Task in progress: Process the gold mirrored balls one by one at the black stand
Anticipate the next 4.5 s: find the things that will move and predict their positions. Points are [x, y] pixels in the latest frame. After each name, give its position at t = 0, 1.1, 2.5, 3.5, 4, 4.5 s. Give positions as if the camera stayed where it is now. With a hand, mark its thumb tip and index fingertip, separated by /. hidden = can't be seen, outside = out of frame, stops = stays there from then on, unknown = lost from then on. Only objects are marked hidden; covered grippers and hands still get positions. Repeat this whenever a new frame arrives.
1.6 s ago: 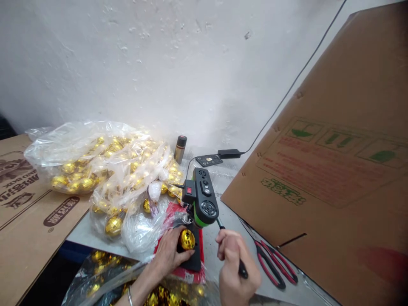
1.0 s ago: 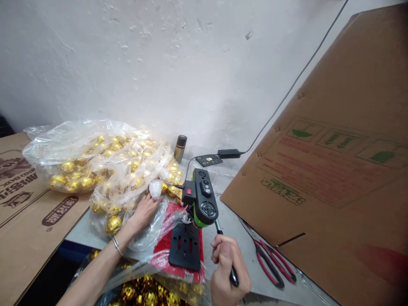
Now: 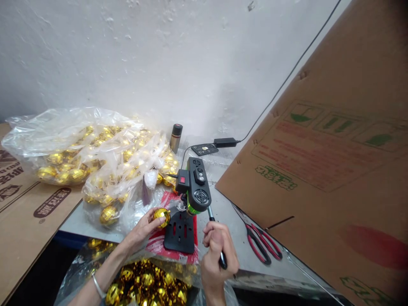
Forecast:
black-handled drill press lever: [219, 243] [221, 244] [215, 249] [211, 246] [219, 242] [218, 244]
gold mirrored ball: [161, 218] [183, 225] [183, 222] [182, 224] [179, 248] hidden
left hand: [165, 217]/[166, 211] [184, 232]/[184, 217] [184, 236]/[184, 222] [187, 234]/[184, 218] [169, 196]/[173, 192] unknown
right hand: [213, 231]/[204, 247] [214, 231]/[206, 246] [211, 245]/[200, 253] [208, 240]/[199, 248] [214, 229]/[203, 243] [213, 231]/[203, 245]

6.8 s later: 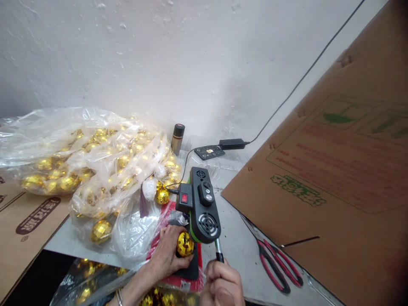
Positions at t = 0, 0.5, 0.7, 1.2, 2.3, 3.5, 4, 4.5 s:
black-handled drill press lever: hidden [223, 275] [223, 275] [217, 272] [229, 284] [238, 287] [237, 289] [225, 284]
gold mirrored ball: [185, 244] [184, 244] [184, 244] [184, 243] [173, 283] hidden hidden hidden
gold mirrored ball: [163, 196] [163, 196] [163, 196] [163, 196] [162, 189] [180, 241] [184, 246] [185, 244]
left hand: [186, 256]/[185, 239] [186, 256]/[186, 238] [186, 257]/[186, 238] [187, 256]/[187, 235] [169, 191]/[166, 189] [181, 244]/[176, 226] [184, 253]/[183, 231] [185, 251]/[184, 235]

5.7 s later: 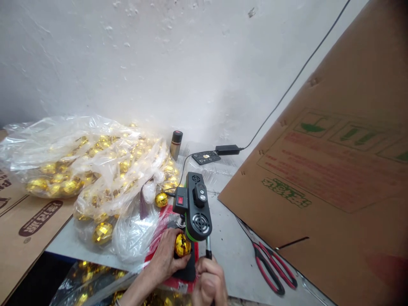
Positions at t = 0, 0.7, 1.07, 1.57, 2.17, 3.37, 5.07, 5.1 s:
black-handled drill press lever: [210, 274] [231, 276] [222, 279] [220, 277] [227, 278] [217, 272] [227, 271] [231, 269]
gold mirrored ball: [182, 245] [178, 258] hidden hidden hidden hidden hidden hidden
gold mirrored ball: [162, 200] [162, 200] [162, 200] [162, 206] [177, 242] [183, 245] [180, 248] [180, 249]
left hand: [184, 254]/[183, 239] [182, 278]/[178, 245] [157, 199]/[155, 198] [169, 199]/[167, 197] [179, 243]/[175, 228] [183, 258]/[184, 240] [184, 261]/[185, 237] [183, 262]/[184, 237]
right hand: [207, 276]/[195, 285] [224, 258]/[210, 273] [216, 266]/[201, 281] [215, 266]/[202, 281] [219, 260]/[209, 278] [214, 276]/[201, 287] [221, 263]/[209, 277] [226, 258]/[214, 275]

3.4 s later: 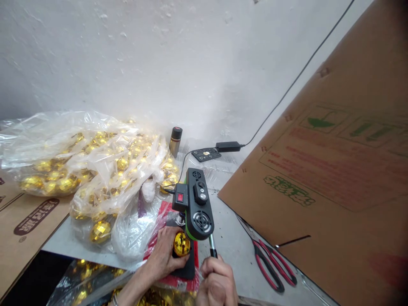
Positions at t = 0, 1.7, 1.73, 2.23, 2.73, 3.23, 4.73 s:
black-handled drill press lever: [216, 272] [227, 272] [231, 270] [227, 274] [222, 278] [227, 278] [223, 276]
gold mirrored ball: hidden [159, 190] [159, 190] [160, 190] [163, 199] [171, 244] [174, 249]
left hand: [182, 255]/[183, 238] [183, 258]/[184, 234] [182, 260]/[183, 235] [164, 194]/[167, 186] [172, 201]/[170, 194] [178, 240]/[173, 225] [178, 253]/[174, 230]
right hand: [213, 276]/[200, 287] [220, 263]/[209, 277] [226, 259]/[213, 276] unknown

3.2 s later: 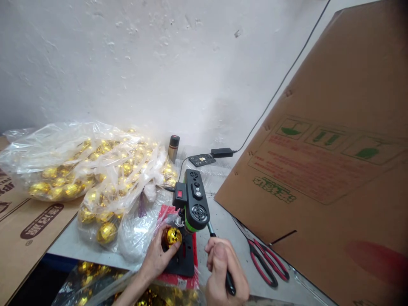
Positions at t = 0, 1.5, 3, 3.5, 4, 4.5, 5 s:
black-handled drill press lever: [221, 261] [218, 261] [220, 263] [220, 265] [220, 267] [214, 266] hidden
gold mirrored ball: [173, 237] [175, 242] [181, 239] stops
left hand: [178, 240]/[173, 228] [179, 254]/[175, 232] [184, 250]/[181, 231] [181, 257]/[181, 233] [181, 253]/[181, 234] stops
right hand: [218, 246]/[207, 267] [215, 249]/[204, 265] [217, 251]/[205, 268] [217, 254]/[205, 271] [216, 255]/[205, 273] [216, 267]/[200, 277] unknown

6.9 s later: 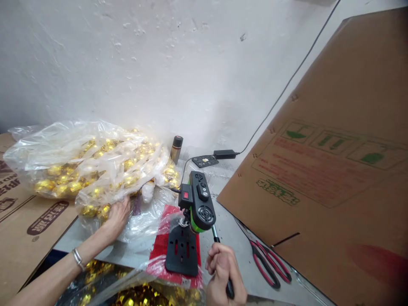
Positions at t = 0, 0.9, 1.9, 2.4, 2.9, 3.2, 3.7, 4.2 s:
gold mirrored ball: hidden hidden [177, 236] [180, 240] [182, 241] [184, 245] stops
right hand: [219, 254]/[207, 265] [220, 253]/[208, 263] [218, 255]/[207, 271] [219, 257]/[207, 273] [220, 258]/[207, 273] [218, 260]/[207, 275] [217, 266]/[204, 275] [219, 265]/[206, 275]

